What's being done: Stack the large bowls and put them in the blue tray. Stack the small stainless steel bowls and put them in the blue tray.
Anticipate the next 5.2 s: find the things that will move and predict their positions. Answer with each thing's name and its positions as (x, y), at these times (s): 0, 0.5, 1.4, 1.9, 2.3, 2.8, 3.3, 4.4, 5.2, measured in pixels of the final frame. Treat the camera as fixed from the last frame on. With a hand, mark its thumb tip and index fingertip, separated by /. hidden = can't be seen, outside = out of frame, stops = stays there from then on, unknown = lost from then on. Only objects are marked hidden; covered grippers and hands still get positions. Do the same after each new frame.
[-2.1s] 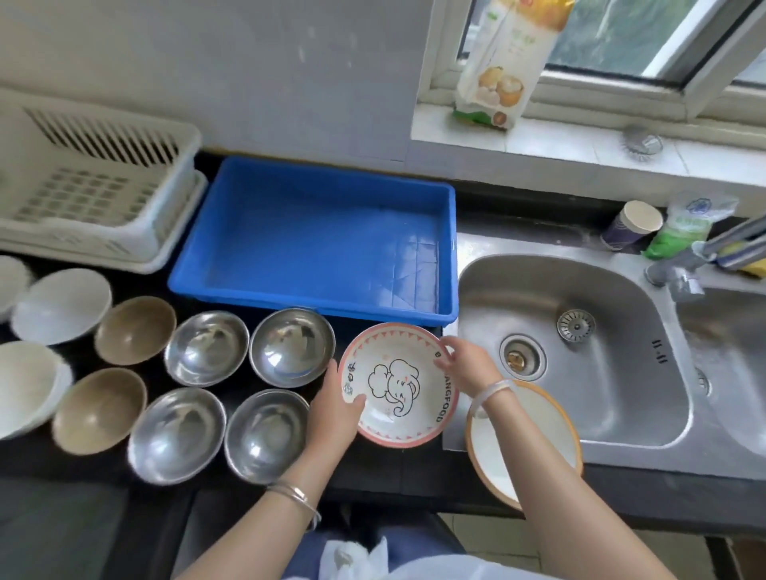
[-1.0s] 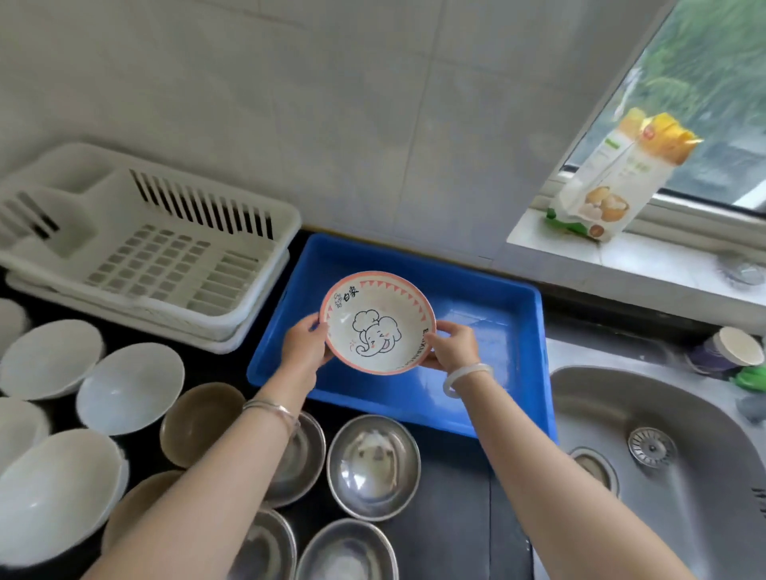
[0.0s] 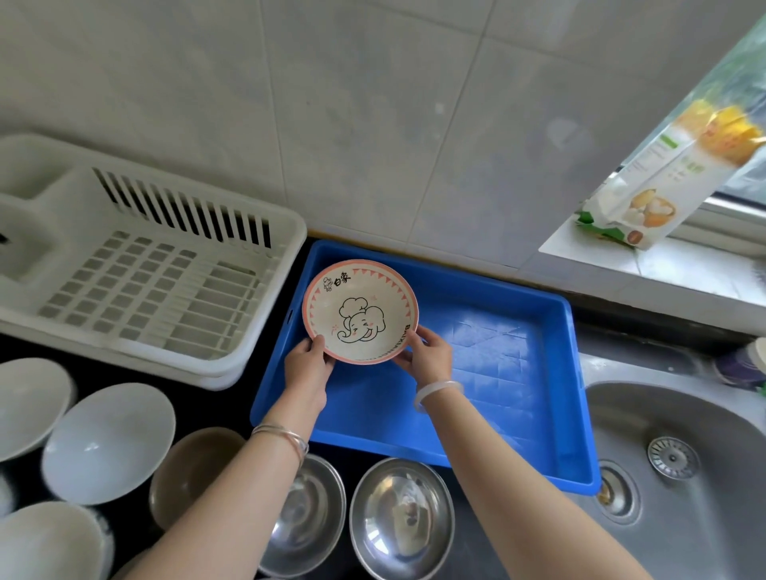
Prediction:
pink-rimmed elephant bowl: (360, 311) (363, 311) (363, 343) stops
orange-rimmed white bowl: hidden hidden outside outside (609, 539) (426, 354) (368, 300) (363, 305) (363, 305)
small stainless steel bowl: (402, 519) (402, 519) (402, 519) (402, 519) (402, 519) (402, 519) (402, 519) (402, 519) (450, 539)
left hand: (321, 337)/(328, 329) (331, 344)/(330, 328) outside outside (547, 519)/(550, 507) (367, 356)/(373, 346) (319, 301)/(325, 294) (340, 429)/(337, 417) outside
right hand: (406, 334)/(404, 327) (412, 333)/(403, 326) outside outside (671, 557)/(675, 545) (477, 357)/(472, 354) (415, 300)/(408, 299) (459, 399)/(451, 397) (494, 544)/(483, 518)

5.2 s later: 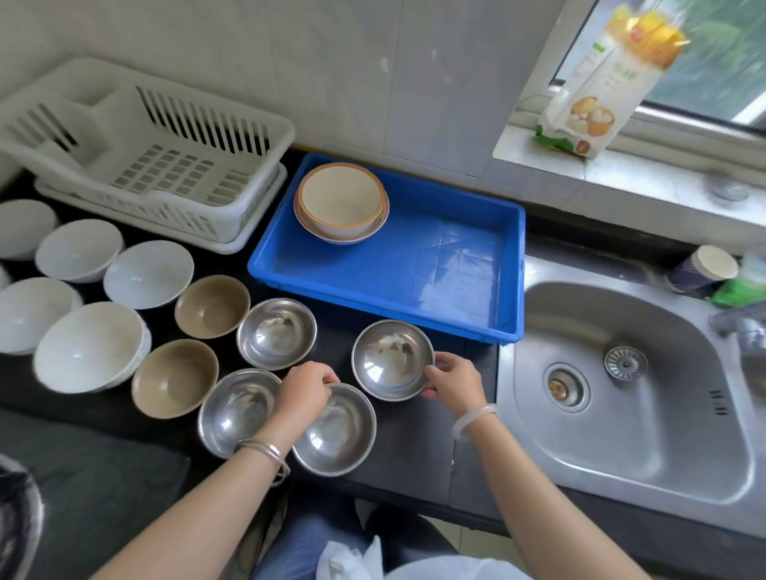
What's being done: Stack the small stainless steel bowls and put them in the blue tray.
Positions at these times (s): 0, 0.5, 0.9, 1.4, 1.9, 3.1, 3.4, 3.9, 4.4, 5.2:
small stainless steel bowl: (393, 360) (420, 376) (413, 380) (391, 372) (427, 265) (425, 229) stops
small stainless steel bowl: (334, 429) (384, 369) (392, 368) (392, 357) (424, 258) (425, 213) stops
small stainless steel bowl: (276, 334) (276, 334) (276, 334) (276, 334) (276, 334) (276, 334) (276, 334) (276, 334) (276, 334) (331, 335)
small stainless steel bowl: (238, 413) (238, 413) (238, 413) (238, 413) (238, 413) (238, 413) (238, 413) (238, 413) (238, 413) (288, 378)
left hand: (322, 387)/(339, 387) (359, 345)/(364, 338) (367, 347)/(368, 333) (362, 339)/(364, 327) (391, 240)/(392, 237) (402, 228)/(405, 224) (403, 229)/(402, 224) (369, 259)/(368, 248) (239, 377)/(226, 350) (269, 345)/(272, 340)
right hand: (429, 370)/(425, 357) (435, 369)/(423, 366) (432, 368)/(423, 366) (426, 362)/(415, 374) (459, 263)/(448, 265) (449, 225)/(443, 230) (451, 225)/(442, 229) (432, 233)/(419, 236) (308, 333)/(318, 319) (359, 344)/(352, 336)

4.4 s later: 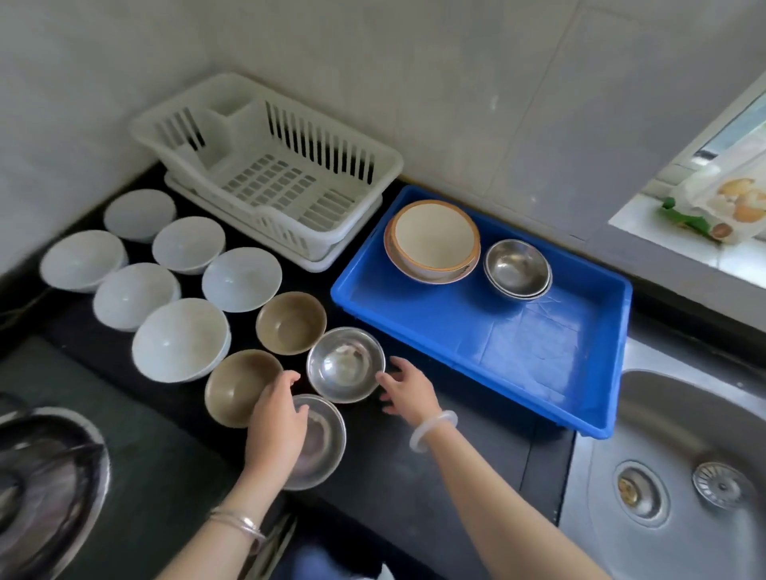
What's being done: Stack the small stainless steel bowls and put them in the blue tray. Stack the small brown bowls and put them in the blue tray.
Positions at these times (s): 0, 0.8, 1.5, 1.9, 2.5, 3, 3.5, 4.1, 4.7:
small stainless steel bowl: (346, 365) (400, 379) (397, 395) (394, 391) (500, 303) (528, 268) (523, 270) hidden hidden
small stainless steel bowl: (311, 441) (352, 422) (394, 385) (394, 381) (502, 293) (531, 258) (524, 261) stops
left hand: (305, 403)/(298, 371) (339, 378)/(345, 375) (365, 368)/(364, 364) (362, 367)/(367, 364) (466, 278)/(466, 277) (501, 256)/(501, 250) (500, 266)/(493, 248) (488, 283)/(479, 267) (291, 389)/(282, 366)
right hand: (378, 372)/(387, 356) (425, 395)/(419, 383) (429, 382)/(417, 381) (429, 380)/(417, 378) (537, 302)/(524, 300) (561, 274)/(548, 272) (558, 275)/(544, 274) (562, 287)/(549, 289) (357, 351)/(354, 343)

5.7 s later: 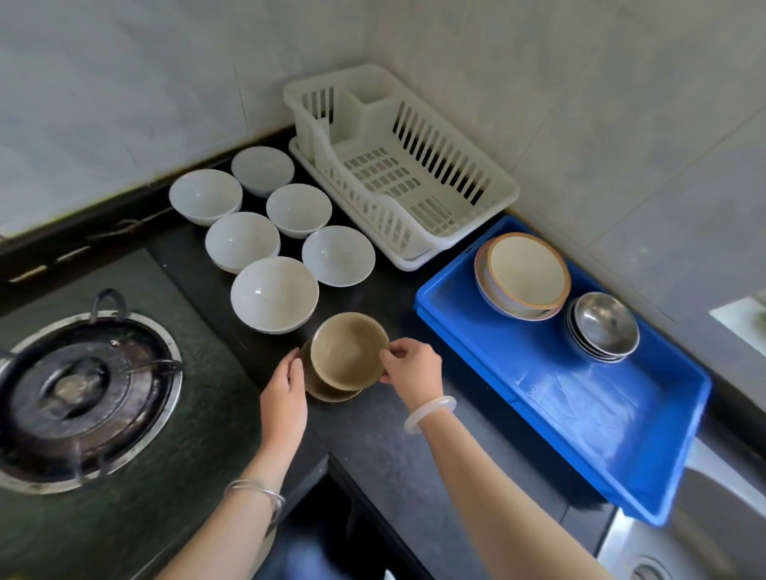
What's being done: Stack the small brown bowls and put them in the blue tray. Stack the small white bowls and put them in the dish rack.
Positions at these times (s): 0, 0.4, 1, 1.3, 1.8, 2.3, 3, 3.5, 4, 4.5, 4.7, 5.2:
small brown bowl: (351, 350) (338, 365) (427, 343) (555, 365) (646, 403) (651, 382) stops
small brown bowl: (323, 383) (336, 376) (423, 351) (546, 372) (638, 408) (647, 387) (650, 383) (650, 383) (650, 383) (650, 383) (650, 383) hidden
small white bowl: (339, 256) (339, 256) (339, 256) (339, 256) (339, 256) (339, 256) (339, 256) (339, 256) (339, 256) (348, 245) (313, 254) (276, 291)
small white bowl: (275, 294) (275, 294) (275, 294) (275, 294) (275, 294) (275, 294) (275, 294) (275, 294) (275, 294) (279, 298) (275, 305) (248, 290)
left hand: (297, 361)/(300, 348) (303, 373)/(301, 360) (392, 333)/(400, 325) (523, 343)/(523, 340) (623, 387)/(618, 386) (632, 384)/(635, 377) (628, 385)/(613, 373) (484, 347)/(482, 328) (268, 324)/(252, 291) (257, 323)/(234, 293) (251, 316)/(239, 292) (242, 307)/(239, 292)
right hand: (385, 348)/(381, 347) (372, 361)/(377, 350) (460, 351)/(457, 341) (584, 390)/(576, 375) (657, 442)/(654, 436) (654, 412)/(645, 401) (661, 410)/(645, 404) (535, 364)/(523, 361) (361, 277)/(370, 275) (369, 273)/(364, 261) (348, 267)/(340, 270) (318, 289)/(311, 294)

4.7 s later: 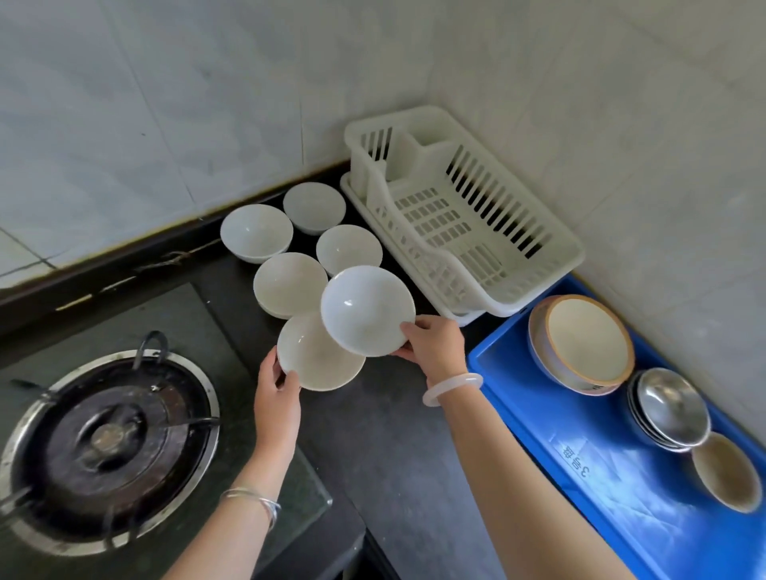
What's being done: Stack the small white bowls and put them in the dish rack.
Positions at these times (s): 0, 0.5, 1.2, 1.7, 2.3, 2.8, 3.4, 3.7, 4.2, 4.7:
small white bowl: (367, 311) (325, 347) (325, 347) (395, 249) (449, 185) (444, 189) (447, 182) stops
small white bowl: (317, 354) (291, 336) (323, 355) (394, 263) (446, 213) (439, 214) (442, 208) stops
left hand: (295, 371)/(285, 343) (288, 360)/(285, 343) (289, 361)/(288, 338) (354, 256)/(354, 239) (421, 188)/(425, 179) (417, 189)/(421, 185) (423, 171)/(427, 183) (394, 190)/(397, 190) (278, 304)/(256, 275) (272, 304)/(258, 282)
right hand: (402, 328)/(395, 332) (368, 348)/(362, 354) (354, 356)/(348, 343) (431, 258)/(428, 247) (471, 201)/(470, 197) (467, 195)/(463, 199) (481, 190)/(475, 192) (464, 181)/(455, 183) (371, 268)/(383, 266) (378, 266)/(370, 260)

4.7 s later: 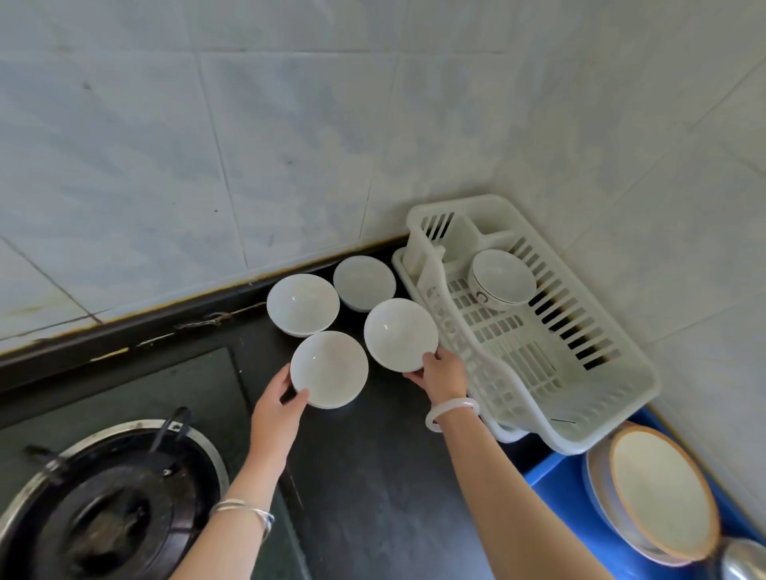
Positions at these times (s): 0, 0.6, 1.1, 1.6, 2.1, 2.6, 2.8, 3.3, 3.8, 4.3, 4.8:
small white bowl: (401, 335) (335, 361) (332, 365) (379, 356) (557, 316) (556, 348) (551, 350) (556, 352) (568, 353) stops
small white bowl: (329, 370) (319, 394) (330, 394) (378, 384) (552, 348) (554, 374) (550, 377) (555, 378) (550, 374) (544, 369) (544, 369)
left hand: (306, 390)/(295, 361) (288, 368)/(291, 363) (303, 375)/(297, 359) (349, 362)/(348, 334) (530, 312)/(530, 296) (535, 343)/(536, 332) (530, 347)/(533, 338) (546, 341)/(543, 336) (496, 308)/(493, 290) (304, 324)/(282, 292) (292, 323)/(264, 295)
right hand: (424, 360)/(416, 353) (380, 362)/(376, 368) (361, 368)/(364, 351) (420, 330)/(403, 349) (616, 297)/(593, 327) (596, 320)/(580, 345) (591, 324)/(579, 350) (597, 337)/(594, 362) (549, 315)/(530, 315) (382, 301)/(390, 302) (387, 297)/(383, 293)

